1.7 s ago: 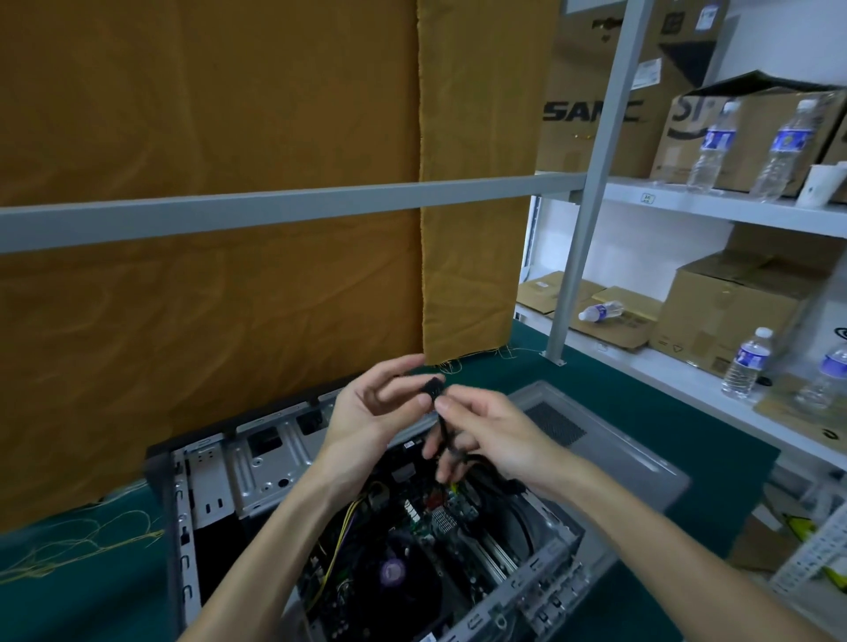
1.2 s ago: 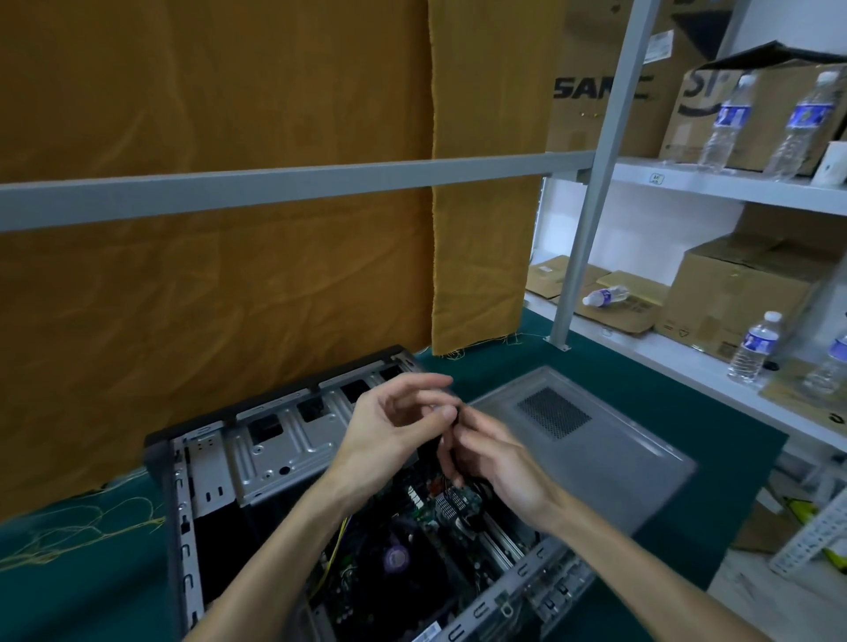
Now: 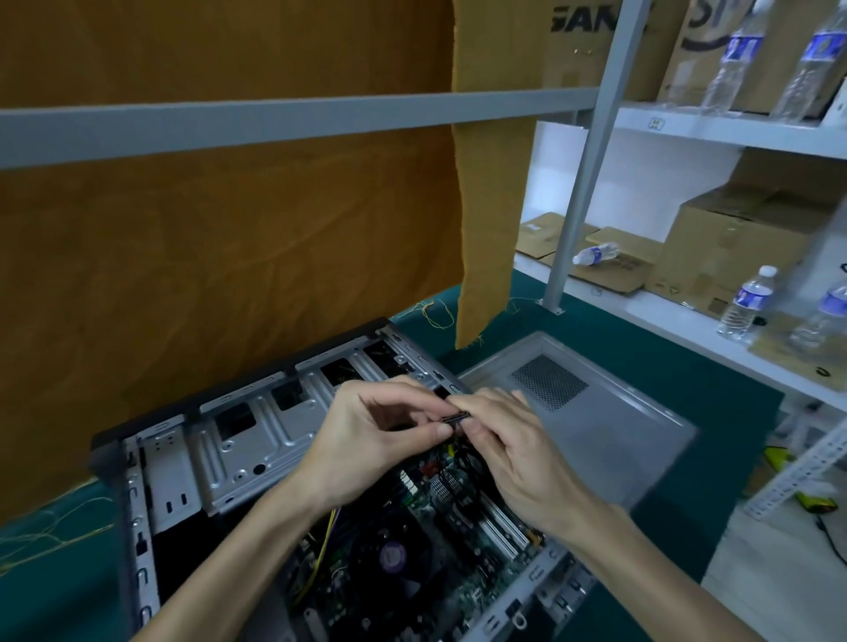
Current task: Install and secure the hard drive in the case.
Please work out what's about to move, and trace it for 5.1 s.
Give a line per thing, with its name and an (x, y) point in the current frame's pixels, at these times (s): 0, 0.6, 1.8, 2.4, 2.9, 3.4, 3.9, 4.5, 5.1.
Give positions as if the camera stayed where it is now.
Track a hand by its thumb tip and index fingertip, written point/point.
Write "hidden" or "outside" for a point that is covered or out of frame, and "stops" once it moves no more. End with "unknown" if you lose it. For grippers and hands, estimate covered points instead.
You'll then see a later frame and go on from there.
black drive cable: (455, 420) (442, 429) (457, 419) (438, 434) (432, 423) (424, 420) (426, 419) (442, 420) (442, 420)
left hand: (449, 430)/(452, 412) (444, 426)/(434, 421) (454, 439)/(462, 399) (412, 398)/(425, 382) (409, 419)/(420, 401) (412, 417)/(406, 377) (416, 415)/(409, 387) (431, 410)/(405, 397) (429, 410)/(404, 401)
right hand: (466, 412)/(443, 390) (450, 419)/(423, 412) (456, 430)/(427, 426) (441, 437)/(445, 457) (436, 415)/(441, 437) (431, 412)/(440, 434) (433, 409)/(435, 434) (451, 396)/(438, 370) (434, 403)/(426, 377)

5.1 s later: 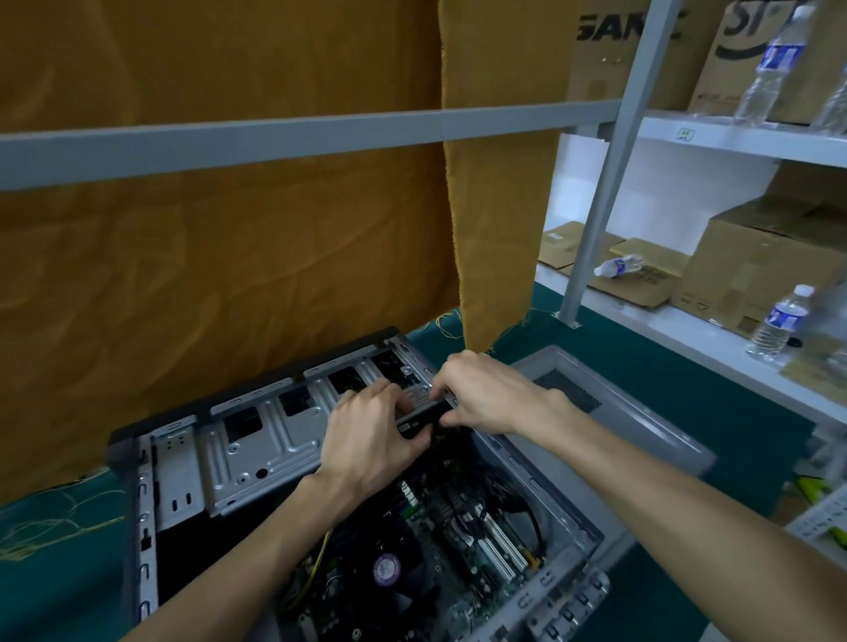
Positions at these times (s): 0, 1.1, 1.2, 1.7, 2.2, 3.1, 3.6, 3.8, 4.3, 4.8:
black drive cable: (443, 433) (443, 433) (443, 433) (444, 451) (439, 399) hidden hidden hidden hidden hidden
black cable with white tag: hidden hidden hidden hidden hidden (415, 455) (423, 420) (424, 423) (361, 453) (429, 433)
left hand: (430, 423)/(406, 413) (430, 425)/(407, 419) (430, 427)/(408, 420) (420, 444)/(418, 446) (468, 497)/(446, 444) (413, 468)/(406, 460) (411, 472)/(392, 442) (392, 479)/(379, 441) (347, 402)/(374, 390) (419, 432)/(426, 429)
right hand: (437, 416)/(431, 390) (440, 419)/(449, 402) (441, 417)/(448, 401) (447, 462)/(486, 473) (429, 370)/(431, 394) (421, 449)/(418, 445) (463, 417)/(441, 406) (483, 417)/(459, 410) (474, 468)/(454, 453) (439, 461)/(416, 459)

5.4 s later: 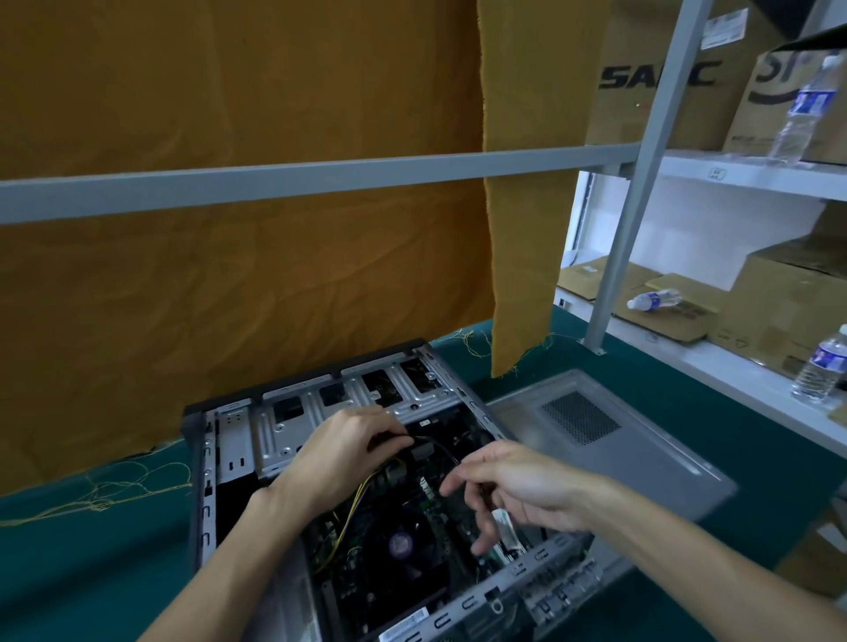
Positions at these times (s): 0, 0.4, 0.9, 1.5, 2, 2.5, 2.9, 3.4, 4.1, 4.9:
black cable with white tag: (439, 447) (434, 438) (429, 417) (437, 445) (426, 428) (405, 482) (403, 479) (400, 474) (396, 467) (405, 473)
left hand: (415, 435)/(411, 434) (409, 430)/(407, 430) (431, 427)/(429, 407) (439, 418)/(448, 405) (419, 405)/(438, 418) (397, 490)/(399, 476) (380, 485)/(382, 475) (384, 468)/(375, 459) (379, 471)/(372, 459) (369, 476)/(368, 455)
right hand: (453, 472)/(441, 500) (438, 471)/(432, 459) (440, 423)/(420, 419) (441, 431)/(424, 432) (433, 437)/(423, 436) (415, 484)/(419, 466) (418, 484)/(410, 489) (412, 472)/(400, 463) (402, 468)/(388, 442) (426, 497)/(409, 470)

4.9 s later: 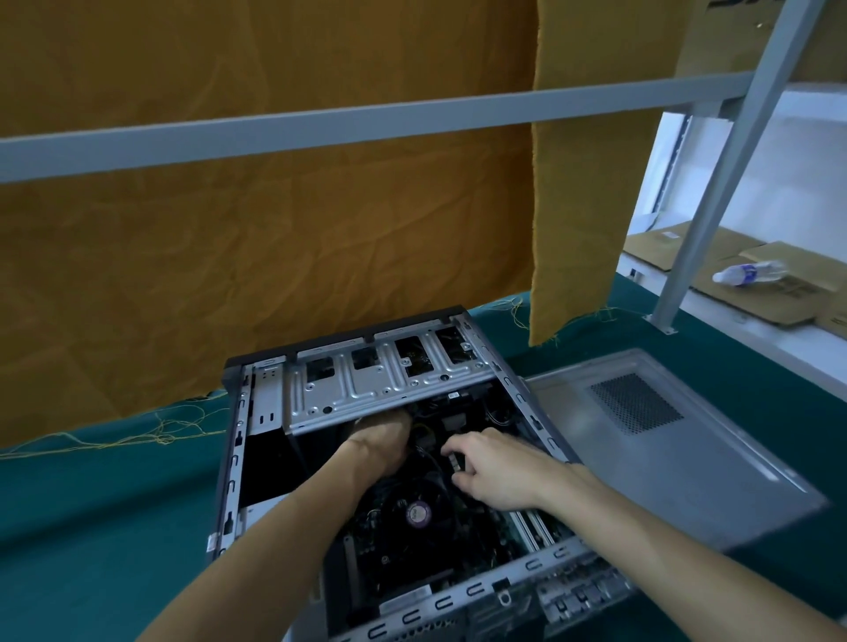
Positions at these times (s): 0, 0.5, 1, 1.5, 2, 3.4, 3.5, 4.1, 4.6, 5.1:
black cable with white tag: (431, 443) (432, 460) (434, 457) (433, 457) (434, 459) (430, 460) (431, 460) hidden hidden hidden
left hand: (396, 443)/(398, 421) (398, 428)/(403, 399) (402, 431)/(406, 394) (407, 435)/(406, 403) (421, 419)/(419, 392) (393, 434)/(397, 407) (392, 437)/(393, 410) (464, 412)/(461, 392) (476, 394)/(472, 371) (470, 397)/(470, 369)
right hand: (449, 472)/(435, 442) (492, 362)/(483, 355) (481, 392)/(467, 364) (482, 392)/(468, 364) (481, 393)/(467, 362) (484, 372)/(494, 356) (484, 374)/(493, 356) (488, 392)/(473, 361) (485, 392)/(481, 372) (484, 409)/(481, 372)

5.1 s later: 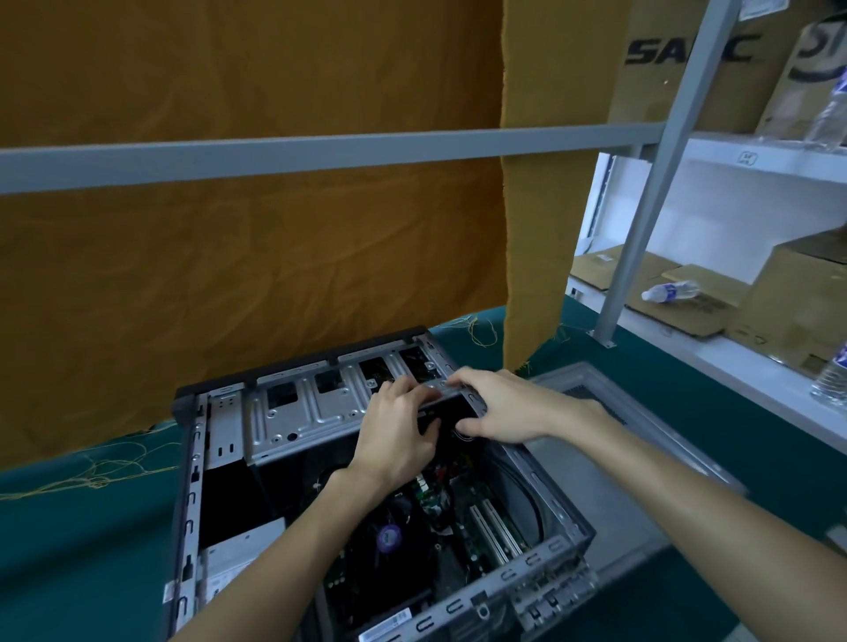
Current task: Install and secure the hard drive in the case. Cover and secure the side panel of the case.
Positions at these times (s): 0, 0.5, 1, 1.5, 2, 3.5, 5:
dark gray case side panel: (609, 466) (609, 466) (609, 466) (609, 466) (617, 462) (618, 447) (569, 280)
left hand: (438, 415)/(436, 388) (465, 420)/(436, 388) (456, 386)/(436, 395) (495, 395)/(451, 368) (469, 399)/(422, 371) (460, 397)/(420, 372) (494, 447)/(537, 450)
right hand: (452, 426)/(446, 390) (461, 443)/(470, 434) (530, 446)/(528, 452) (498, 424)/(502, 425) (479, 427)/(475, 420) (525, 428)/(510, 409) (760, 198)/(777, 177)

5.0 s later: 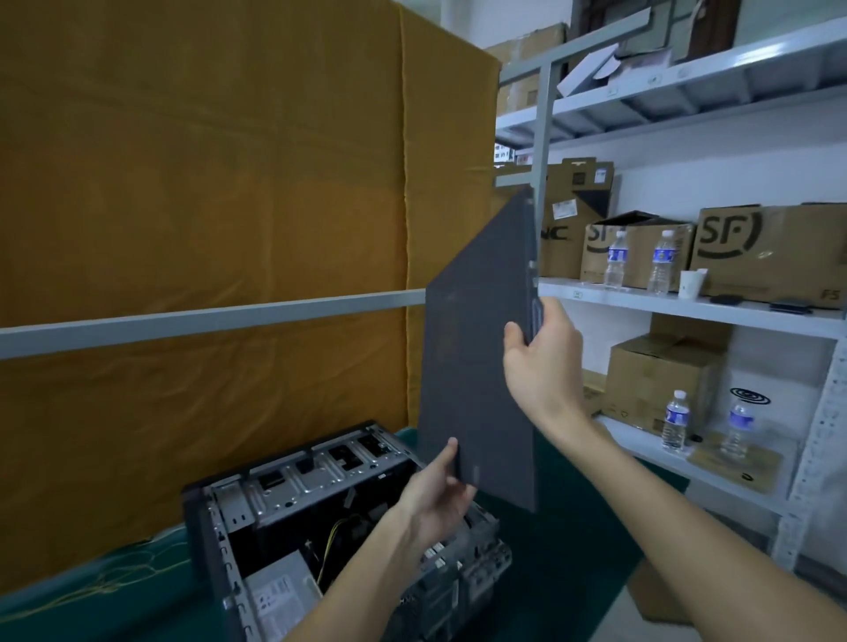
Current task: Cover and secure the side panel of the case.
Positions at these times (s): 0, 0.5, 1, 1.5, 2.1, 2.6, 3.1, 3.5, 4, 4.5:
dark gray case side panel: (479, 355) (417, 461) (353, 525) (355, 560) (371, 578) (377, 590) (364, 565) (355, 554) (358, 560) (368, 569)
left hand: (460, 441)/(480, 445) (328, 477)/(308, 480) (263, 509)/(263, 502) (247, 545)/(226, 548) (280, 552)/(243, 531) (284, 566)/(251, 548) (272, 541)/(241, 525) (262, 532)/(234, 519) (257, 524)/(205, 521) (292, 528)/(254, 513)
right hand: (514, 323)/(515, 318) (507, 434)/(515, 435) (435, 487)/(460, 486) (438, 500)/(469, 491) (433, 505)/(450, 476) (423, 510)/(440, 476) (406, 497)/(423, 467) (396, 485)/(412, 459) (403, 476)/(431, 452) (412, 490)/(420, 464)

